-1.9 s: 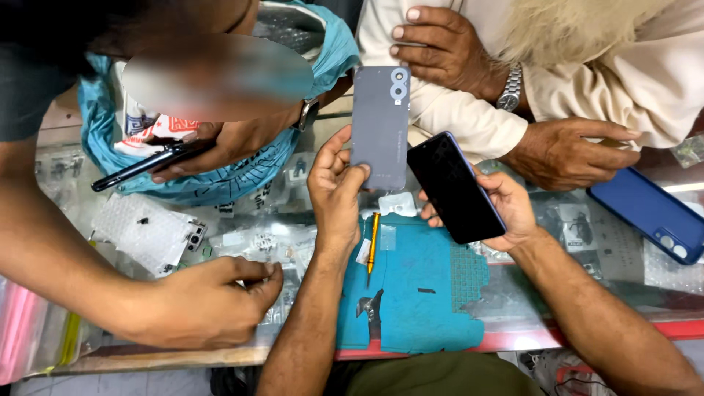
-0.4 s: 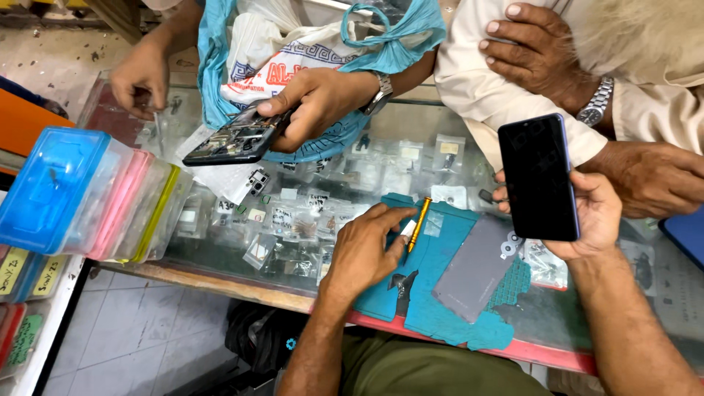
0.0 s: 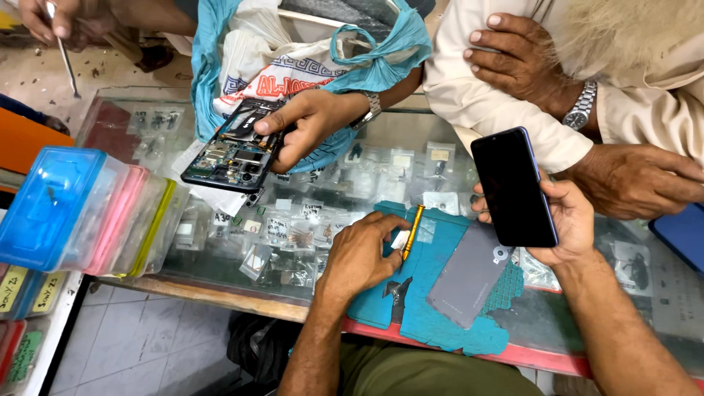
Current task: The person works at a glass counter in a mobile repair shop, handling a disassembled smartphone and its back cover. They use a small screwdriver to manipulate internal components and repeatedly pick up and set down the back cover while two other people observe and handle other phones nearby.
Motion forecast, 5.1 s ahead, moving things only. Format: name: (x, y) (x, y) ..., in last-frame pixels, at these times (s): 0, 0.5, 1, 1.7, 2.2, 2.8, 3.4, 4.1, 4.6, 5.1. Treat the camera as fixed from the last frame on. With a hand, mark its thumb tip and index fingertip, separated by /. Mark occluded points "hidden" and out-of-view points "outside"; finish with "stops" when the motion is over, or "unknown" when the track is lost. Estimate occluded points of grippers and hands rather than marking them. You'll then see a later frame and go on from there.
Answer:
purple smartphone with exposed white battery: (514, 187) (512, 188) (520, 188) (539, 186) (540, 184) (541, 184) (476, 187) (469, 186) (464, 186) (460, 184)
left hand: (395, 256)/(404, 224) (396, 256)/(391, 240) (434, 210)/(430, 193) (464, 196)/(463, 188) (410, 188)/(475, 160) (390, 150)/(464, 137) (462, 195)/(471, 163) (428, 174)/(454, 158) (422, 172)/(450, 161) (421, 169)/(451, 160)
right hand: (545, 179)/(493, 159) (544, 181)/(493, 162) (550, 179)/(502, 159) (570, 177)/(521, 153) (575, 174)/(525, 150) (581, 174)/(522, 157) (541, 209)/(514, 152) (680, 166)/(530, 153) (693, 150)/(537, 145) (694, 148)/(538, 144)

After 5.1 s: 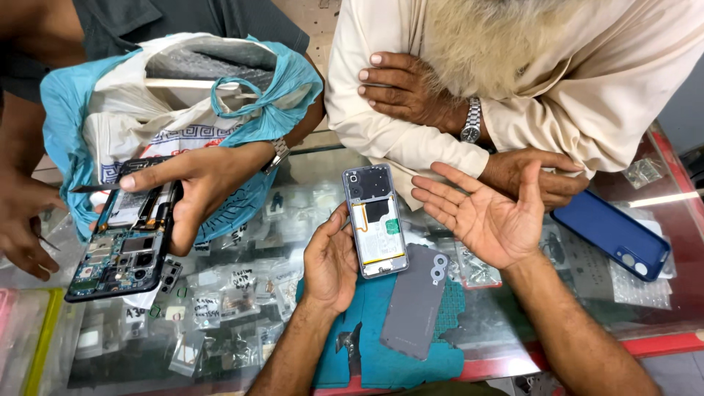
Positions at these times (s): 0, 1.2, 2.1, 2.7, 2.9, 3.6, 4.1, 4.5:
right hand: (545, 159)/(434, 170) (530, 191)/(402, 210) (586, 166)/(466, 149) (544, 197)/(411, 215) (530, 252)/(455, 179) (480, 234)/(459, 169) (494, 196)/(432, 188) (443, 303)/(413, 242)

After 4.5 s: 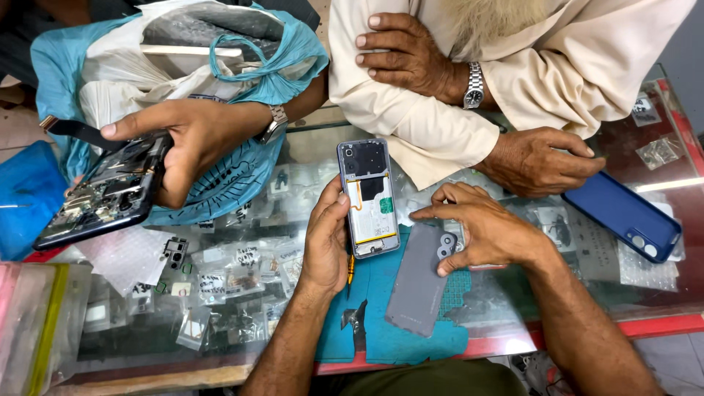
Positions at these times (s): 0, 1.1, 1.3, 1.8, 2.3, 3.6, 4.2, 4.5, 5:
gray phone back cover: (421, 278) (489, 271) (486, 271) (488, 295) (484, 289) (448, 241) (452, 241) stops
purple smartphone with exposed white battery: (368, 198) (413, 247) stops
left hand: (343, 198)/(356, 170) (419, 246)/(406, 206) (417, 242)/(399, 209) (412, 242)/(394, 207) (440, 290)/(422, 200) (428, 244)/(424, 221) (433, 246)/(432, 220) (434, 247)/(433, 220) (437, 252)/(436, 227)
right hand: (444, 279)/(414, 218) (472, 219)/(459, 220) (470, 221)/(459, 215) (491, 237)/(483, 215) (455, 277)/(481, 223) (495, 221)/(495, 204) (497, 223)/(497, 208) (496, 223)/(495, 209) (495, 226)/(497, 218)

